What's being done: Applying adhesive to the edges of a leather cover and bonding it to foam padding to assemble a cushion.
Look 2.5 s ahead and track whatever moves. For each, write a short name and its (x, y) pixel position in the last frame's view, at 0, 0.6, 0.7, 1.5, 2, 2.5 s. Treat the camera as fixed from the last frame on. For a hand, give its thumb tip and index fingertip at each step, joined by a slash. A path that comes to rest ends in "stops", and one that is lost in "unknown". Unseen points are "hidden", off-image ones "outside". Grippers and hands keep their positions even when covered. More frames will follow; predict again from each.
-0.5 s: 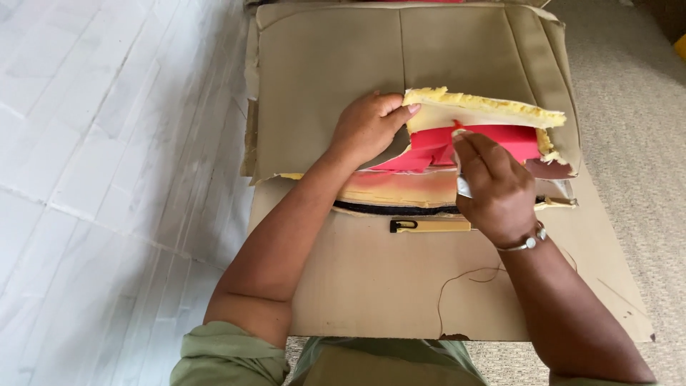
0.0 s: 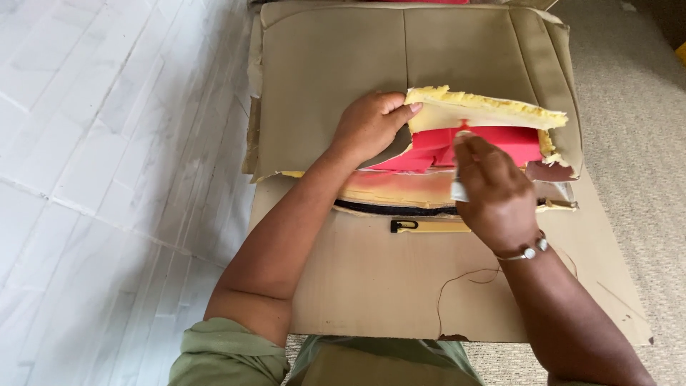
small white glue tube with red nozzle: (460, 166) (498, 164) (478, 167) (471, 162) (465, 160) (450, 156)
left hand: (416, 107)/(403, 127) (418, 105)/(382, 121) (417, 106)/(387, 123) (416, 108)/(401, 129) stops
right hand: (475, 161)/(463, 142) (508, 176)/(498, 140) (493, 174)/(475, 144) (482, 166)/(467, 137) (474, 156)/(461, 139) (450, 157)/(446, 140)

